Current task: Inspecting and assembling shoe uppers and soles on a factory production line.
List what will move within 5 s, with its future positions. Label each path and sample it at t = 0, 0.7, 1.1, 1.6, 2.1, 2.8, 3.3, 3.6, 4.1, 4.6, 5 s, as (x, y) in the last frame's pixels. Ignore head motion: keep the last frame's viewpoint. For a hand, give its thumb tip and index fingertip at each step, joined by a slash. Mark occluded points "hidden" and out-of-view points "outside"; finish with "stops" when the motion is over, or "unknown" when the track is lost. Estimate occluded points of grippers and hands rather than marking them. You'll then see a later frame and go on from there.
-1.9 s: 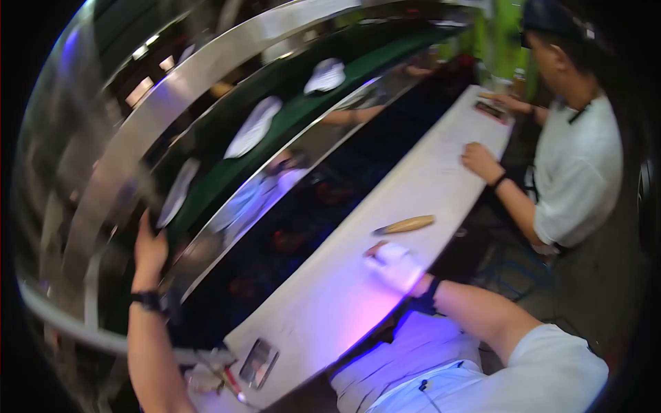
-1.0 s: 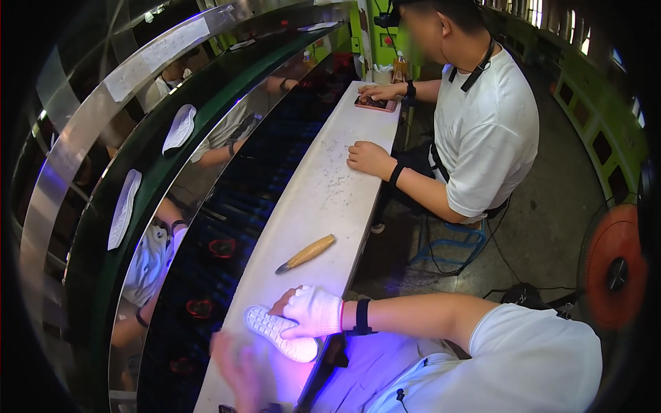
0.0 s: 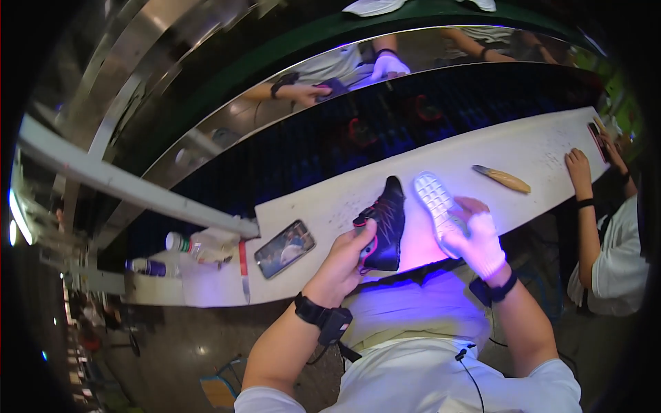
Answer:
white shoe sole with black tread: (438, 212) (483, 233) (428, 280) (417, 296) (408, 309) (364, 307) (358, 309) (356, 308) (401, 300) (437, 297) (442, 294)
black shoe upper with pink laces: (383, 227) (419, 238) (422, 252) (413, 263) (406, 270) (372, 269) (361, 280) (354, 283) (397, 267) (423, 255) (433, 252)
left hand: (372, 223)/(385, 225) (424, 245)/(411, 214) (405, 276)/(400, 268) (412, 307)/(386, 296) (401, 317)/(370, 304) (379, 327)/(363, 287) (354, 317)/(341, 295) (354, 314)/(333, 266) (370, 308)/(365, 264) (432, 302)/(420, 291) (448, 301)/(427, 281)
right hand: (447, 234)/(452, 212) (504, 233)/(501, 224) (436, 292)/(446, 270) (418, 305)/(436, 287) (410, 321)/(431, 307) (385, 305)/(391, 289) (376, 307)/(395, 283) (373, 294)/(380, 287) (395, 312)/(426, 272) (426, 311)/(436, 268) (434, 307)/(453, 274)

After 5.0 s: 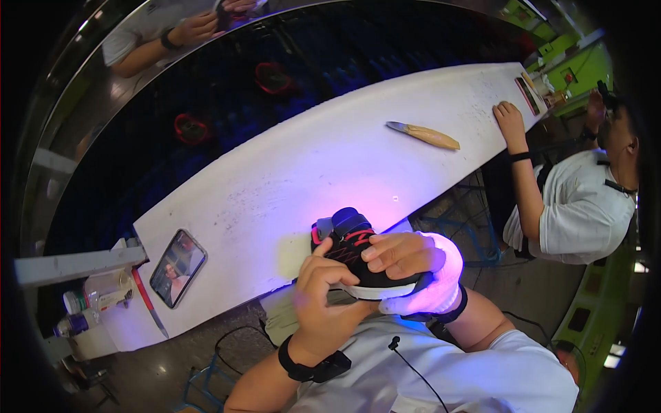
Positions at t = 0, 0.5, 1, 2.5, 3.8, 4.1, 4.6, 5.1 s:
white shoe sole with black tread: (377, 292) (375, 249) (321, 196) (321, 266) hidden hidden hidden hidden
black shoe upper with pink laces: (356, 251) (373, 226) (301, 226) (305, 245) hidden hidden hidden hidden
white shoe sole with black tread: outside outside outside outside (211, 45) (347, 190) (357, 186) (361, 186)
black shoe upper with pink laces: (191, 129) (191, 129) (191, 129) (191, 129) (191, 129) (191, 129) (150, 152) (286, 250)
left hand: (385, 293)/(353, 279) (345, 278)/(336, 235) (324, 259)/(296, 200) (307, 277)/(277, 242) (252, 155)/(252, 140) (273, 146)/(255, 119) (155, 137)/(156, 138) (264, 234)/(253, 215)
right hand: (372, 310)/(388, 273) (401, 247)/(401, 216) (302, 221)/(299, 199) (335, 275)/(340, 199) (386, 164)/(388, 154) (366, 186)/(369, 160) (370, 178)/(363, 169) (391, 237)/(389, 223)

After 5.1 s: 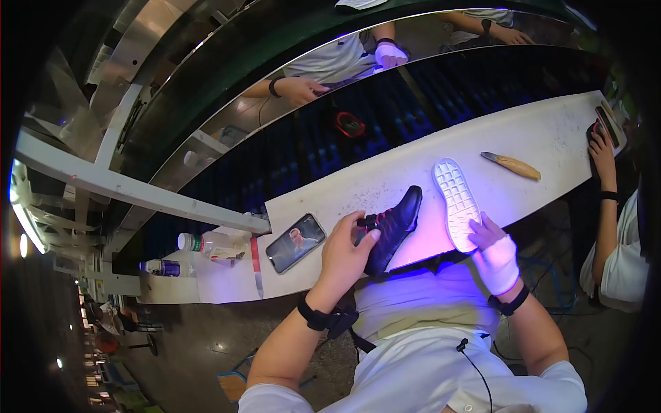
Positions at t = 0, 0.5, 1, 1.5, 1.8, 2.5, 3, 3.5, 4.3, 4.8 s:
white shoe sole with black tread: (456, 204) (495, 222) (451, 266) (443, 287) (443, 284) (396, 291) (382, 291) (427, 287) (472, 263) (436, 245)
black shoe upper with pink laces: (390, 229) (429, 231) (450, 239) (440, 252) (436, 249) (398, 260) (383, 263) (428, 250) (466, 237) (442, 212)
left hand: (375, 228)/(369, 213) (439, 235)/(426, 206) (424, 278)/(420, 270) (433, 303)/(408, 292) (421, 298)/(415, 270) (394, 311)/(377, 280) (378, 300)/(358, 253) (383, 300)/(384, 263) (467, 285)/(452, 263) (411, 274)/(403, 219)
right hand: (475, 252)/(474, 237) (513, 223)/(512, 214) (454, 276)/(461, 264) (437, 300)/(458, 282) (419, 314)/(439, 285) (404, 302)/(420, 280) (390, 292)/(402, 281) (421, 296)/(445, 256) (470, 281)/(483, 252) (469, 224)/(461, 220)

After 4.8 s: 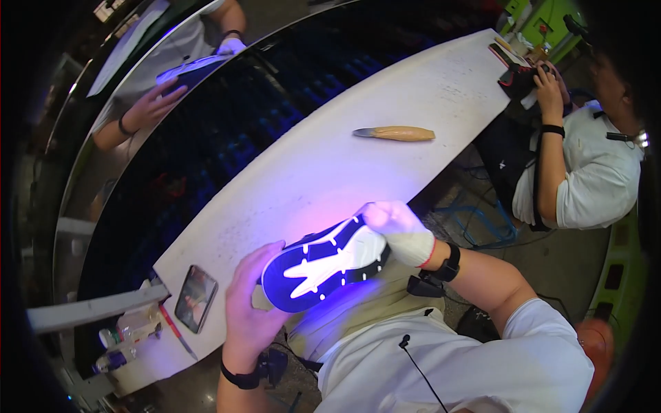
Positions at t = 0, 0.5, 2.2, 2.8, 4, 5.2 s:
white shoe sole with black tread: (324, 264) (309, 225) hidden hidden hidden hidden
black shoe upper with pink laces: (305, 244) (275, 250) hidden hidden hidden hidden
white shoe sole with black tread: (126, 47) (126, 47) (126, 47) (92, 96) (387, 204) (332, 318)
black shoe upper with pink laces: (170, 187) (170, 187) (170, 187) (157, 206) (287, 212) (300, 301)
left hand: (312, 302)/(277, 248) (301, 275)/(266, 238) (230, 291)/(169, 272) (159, 207)/(152, 210) (306, 215)/(279, 197) (324, 333)/(295, 325)
right hand: (358, 224)/(349, 218) (299, 178)/(285, 193) unknown

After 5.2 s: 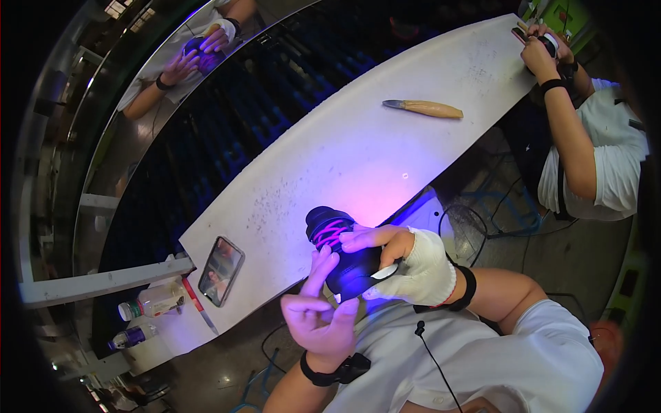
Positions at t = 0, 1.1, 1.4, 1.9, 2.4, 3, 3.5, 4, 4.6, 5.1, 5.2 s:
white shoe sole with black tread: (364, 284) (316, 300) (330, 293) (390, 272) (403, 256) (356, 214) (327, 182) (346, 162) (345, 264) hidden hidden
black shoe upper with pink laces: (341, 249) (292, 269) (306, 265) (358, 232) (354, 221) (289, 230) (293, 221) (335, 173) (332, 236) hidden hidden
left hand: (355, 299)/(326, 290) (320, 305)/(275, 268) (324, 309)/(288, 265) (376, 271)/(357, 256) (395, 260)/(372, 251) (340, 257)/(309, 198) (327, 238)/(303, 213) (366, 216)/(317, 185) (361, 296)/(326, 239) (315, 238)/(283, 215) (308, 231)/(295, 212)
right hand: (364, 295)/(387, 267) (330, 289)/(333, 271) (337, 283)/(346, 267) (385, 299)/(375, 252) (393, 281)/(399, 241) (388, 185)/(377, 173) (316, 132)/(308, 149) (333, 151)/(321, 166) (374, 264)/(348, 207) unknown

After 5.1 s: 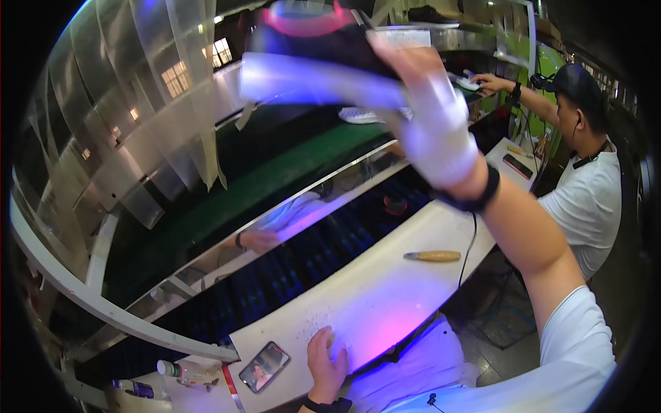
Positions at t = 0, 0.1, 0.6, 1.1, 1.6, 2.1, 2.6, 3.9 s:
white shoe sole with black tread: (322, 83) outside hidden hidden hidden hidden hidden hidden
black shoe upper with pink laces: (318, 36) outside hidden hidden hidden hidden hidden hidden
left hand: (348, 348)/(327, 328) (343, 344)/(334, 329) (345, 335)/(340, 325) (336, 347)/(333, 340) (338, 342)/(337, 336) (339, 342)/(338, 336) (378, 345)/(375, 327) (344, 344)/(342, 336)
right hand: (380, 102)/(374, 55) outside (474, 297)/(445, 275) (473, 251)/(466, 242) (374, 306)/(396, 316) (387, 304)/(407, 314) (399, 304)/(418, 304) (381, 299)/(379, 291)

